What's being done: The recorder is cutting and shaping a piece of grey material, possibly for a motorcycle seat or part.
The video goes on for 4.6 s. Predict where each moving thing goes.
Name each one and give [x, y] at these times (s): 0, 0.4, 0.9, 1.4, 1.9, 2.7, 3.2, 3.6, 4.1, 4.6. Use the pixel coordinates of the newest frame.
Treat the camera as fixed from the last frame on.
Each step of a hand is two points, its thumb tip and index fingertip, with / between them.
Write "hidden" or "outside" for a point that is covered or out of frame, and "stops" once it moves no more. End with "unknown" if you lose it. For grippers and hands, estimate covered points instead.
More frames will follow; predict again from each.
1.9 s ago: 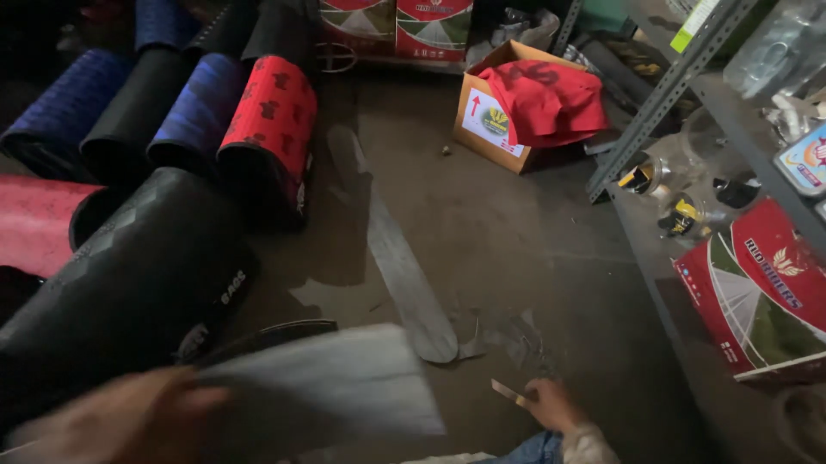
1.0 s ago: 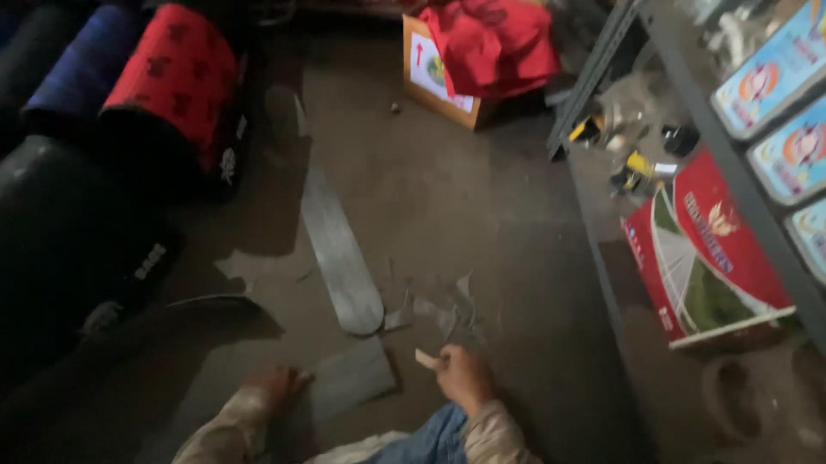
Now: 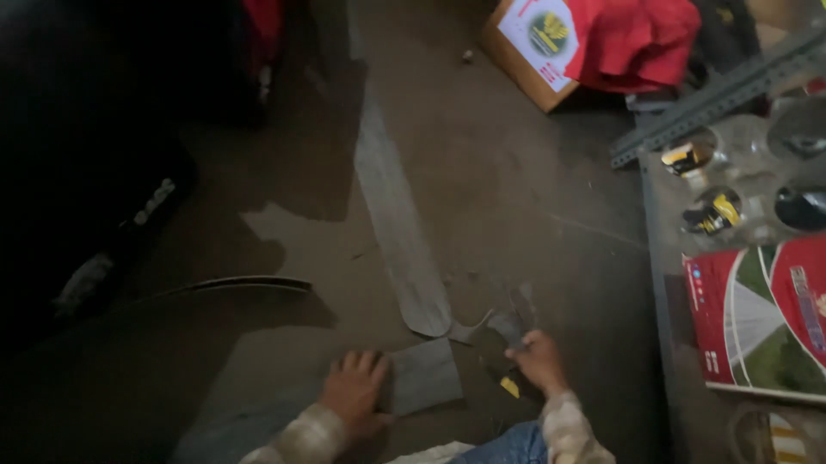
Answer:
grey offcut with curved edge: [506, 330] [437, 375] [431, 378] [431, 366] [432, 364] [424, 358] [424, 364] [405, 324] [373, 290] [373, 290]
grey U-shaped offcut: [466, 331] [466, 331] [466, 331] [466, 331] [466, 331] [466, 331] [466, 331] [481, 331] [517, 326] [445, 378]
left hand: [388, 423]/[383, 361] [388, 419]/[382, 370] [417, 414]/[397, 347] [418, 406]/[397, 346] [420, 405]/[400, 346] [423, 403]/[400, 344] [420, 404]/[399, 342] [403, 346]/[354, 299] [416, 410]/[410, 352] [408, 413]/[403, 344]
right hand: [510, 351]/[525, 344] [456, 372]/[457, 368] [441, 376]/[446, 377] [440, 374]/[446, 374] [446, 380]/[447, 372] [518, 382]/[513, 360] [503, 368]/[509, 365] [486, 344]/[483, 347] [508, 333]/[513, 332] [455, 362]/[455, 350]

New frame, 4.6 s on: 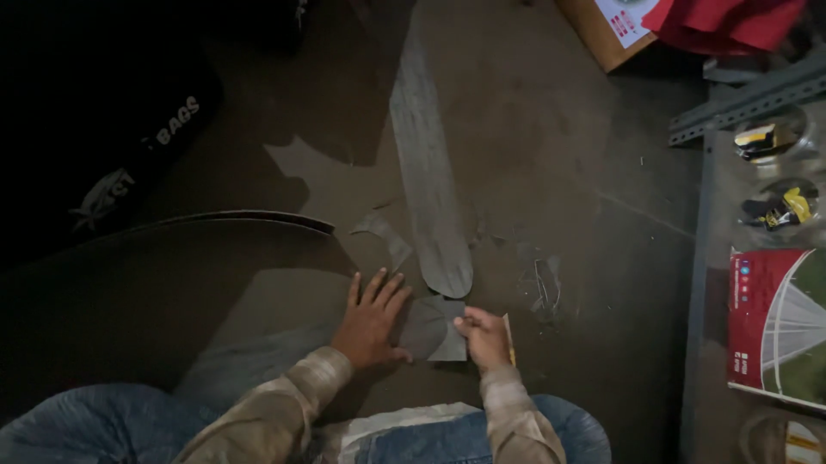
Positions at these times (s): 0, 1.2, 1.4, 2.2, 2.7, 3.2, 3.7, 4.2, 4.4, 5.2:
grey wood-grain strip with square end: [303, 348] [296, 359] [296, 359] [312, 349] [315, 351] [308, 360] [300, 357] [360, 354] [374, 353] [382, 364]
cutter blade with yellow grip: [508, 339] [508, 339] [508, 339] [508, 339] [508, 339] [514, 335] [453, 328] [434, 338] [432, 344] [425, 316]
grey offcut with curved edge: [385, 237] [395, 246] [396, 246] [430, 319] [430, 323] [430, 331] hidden hidden hidden hidden
grey U-shaped offcut: [448, 331] [602, 236] stops
left hand: [406, 361]/[409, 294] [412, 284]/[365, 233] [405, 282]/[370, 236] [422, 357]/[413, 303] [423, 358]/[414, 300] [423, 368]/[414, 306] [425, 364]/[417, 301] [422, 278]/[421, 272] [423, 291]/[422, 275] [428, 294]/[422, 283]
right hand: [458, 320]/[459, 308] [530, 305]/[530, 297] [475, 326]/[475, 318] [446, 326]/[447, 318] [444, 324]/[444, 314] [508, 335]/[522, 333] [465, 314]/[455, 314] [438, 324]/[432, 324] [434, 326]/[435, 326] [439, 335]/[414, 314]

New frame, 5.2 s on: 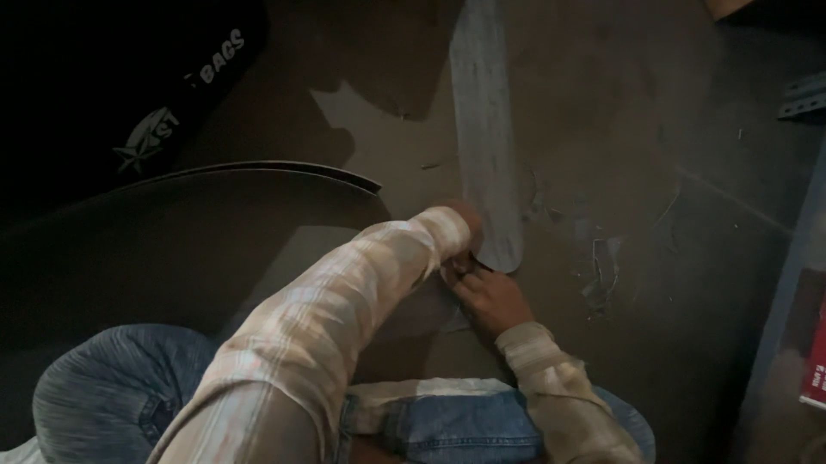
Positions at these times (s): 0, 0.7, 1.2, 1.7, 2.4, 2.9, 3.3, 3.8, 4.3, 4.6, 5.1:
grey wood-grain strip with square end: [407, 316] [407, 311] [406, 306] [415, 300] [274, 297] [274, 291] [281, 290] [278, 293] [287, 289] [287, 265] [287, 273]
cutter blade with yellow grip: [462, 271] [461, 268] [470, 276] [470, 279] [476, 280] [465, 285] [460, 286] [460, 294] [485, 308] [503, 319] [541, 341]
left hand: [460, 251]/[455, 240] [457, 246]/[462, 230] [452, 262]/[456, 232] [457, 254]/[459, 229] [460, 252]/[463, 223] [458, 250]/[465, 223] [459, 245]/[468, 219] [460, 232]/[471, 212] [454, 232]/[463, 207] [446, 227]/[450, 203] [485, 230]/[459, 204]
right hand: [470, 293]/[446, 269] [472, 295]/[449, 269] [480, 304]/[459, 277] [487, 310]/[462, 268] [468, 308]/[470, 282] [458, 319]/[473, 285] [450, 323]/[464, 299] [440, 329]/[450, 316] [425, 317]/[434, 307] [431, 309]/[439, 299] [490, 317]/[488, 303]

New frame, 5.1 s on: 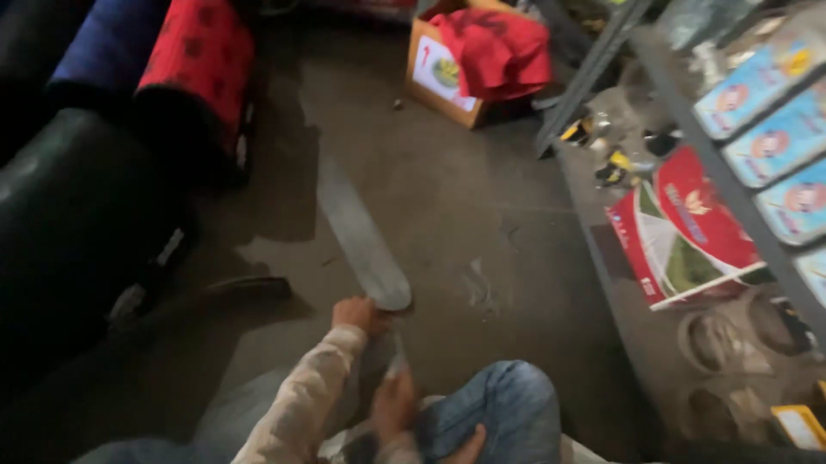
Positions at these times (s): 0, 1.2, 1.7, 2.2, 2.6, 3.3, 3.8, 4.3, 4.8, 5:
grey wood-grain strip with square end: [245, 406] [290, 425] [286, 430] [288, 426] [287, 428] [287, 428] [286, 429] [286, 431] [292, 436] [291, 437]
cutter blade with yellow grip: [398, 354] [370, 345] [363, 349] [361, 351] [371, 352] [381, 351] [391, 356] [390, 360] [396, 369] [400, 375]
left hand: [392, 328]/[371, 318] [364, 414]/[369, 385] [366, 412]/[369, 382] [366, 409]/[369, 382] [367, 413]/[370, 382] [364, 413]/[370, 382] [366, 407]/[370, 382] [368, 405]/[373, 382] stops
right hand: [409, 386]/[409, 379] [375, 348]/[373, 344] [372, 349]/[368, 344] [375, 351]/[366, 346] [387, 354]/[375, 346] [393, 353]/[384, 347] [397, 361]/[393, 356] [393, 364]/[396, 362] [395, 369]/[399, 370] [401, 376]/[405, 378]

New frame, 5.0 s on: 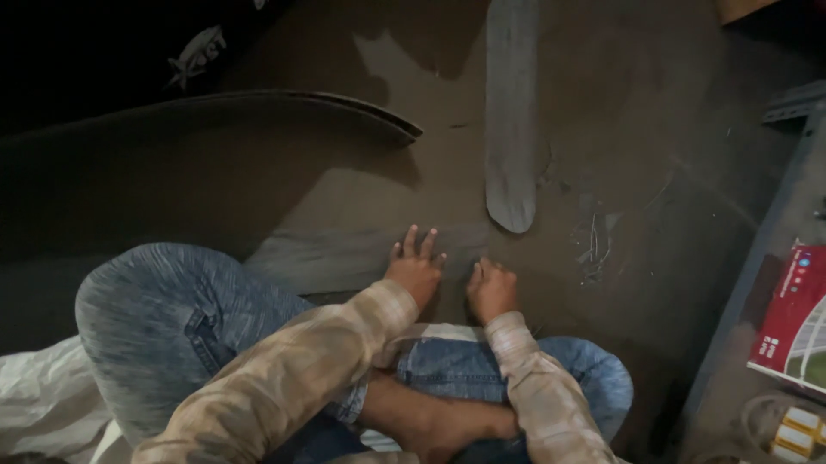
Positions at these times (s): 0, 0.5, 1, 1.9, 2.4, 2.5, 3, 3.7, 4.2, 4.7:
cutter blade with yellow grip: [475, 263] [471, 269] [466, 277] [492, 271] [471, 226] [467, 221] [457, 216] stops
left hand: [433, 275]/[442, 255] [431, 277]/[441, 256] [438, 273]/[442, 255] [437, 273]/[444, 248] [443, 302]/[442, 251] stops
right hand: [476, 265]/[478, 268] [471, 269]/[473, 272] [465, 276]/[470, 282] [494, 275]/[495, 273] [473, 224]/[476, 222] [470, 221]/[471, 217] [464, 218]/[463, 213] [478, 240]/[468, 221] [480, 236]/[468, 221] [473, 231]/[463, 216]

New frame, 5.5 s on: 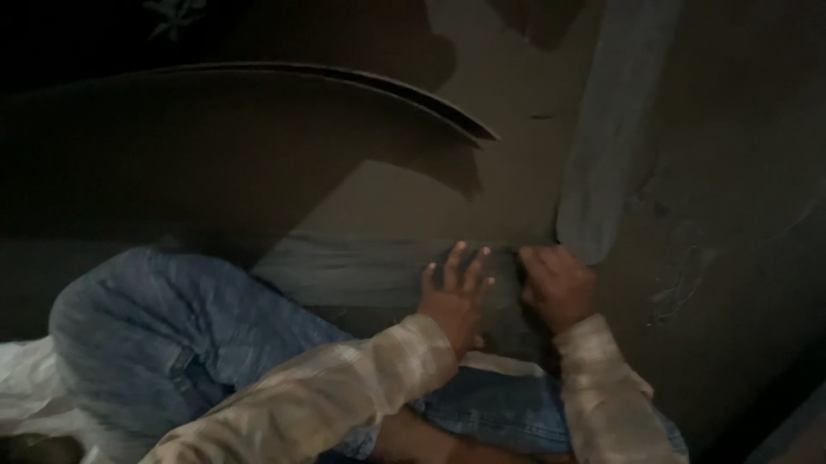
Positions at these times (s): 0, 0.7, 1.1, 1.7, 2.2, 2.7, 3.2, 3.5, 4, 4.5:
grey wood-grain strip with square end: [361, 271] [363, 270] [360, 271] [364, 268] [361, 266] [385, 293] [372, 307] [369, 305] [349, 288] [354, 285]
cutter blade with yellow grip: [515, 251] [530, 268] [529, 284] [516, 306] [482, 350] [603, 348] [621, 351] [638, 354] stops
left hand: [481, 344]/[489, 279] [478, 346]/[486, 280] [476, 343]/[485, 279] [469, 337]/[488, 275] [488, 323]/[490, 274] [479, 339]/[500, 272] [522, 338]/[512, 319] [526, 338]/[520, 327] [507, 344]/[497, 338] [502, 351]/[498, 345]
right hand: [538, 276]/[527, 252] [540, 288]/[536, 268] [529, 288]/[534, 280] [517, 299]/[527, 298] [499, 319]/[497, 318] [597, 338]/[612, 329] [545, 341]/[575, 322] [527, 350]/[565, 329] [507, 345]/[538, 326] [503, 348]/[515, 349]

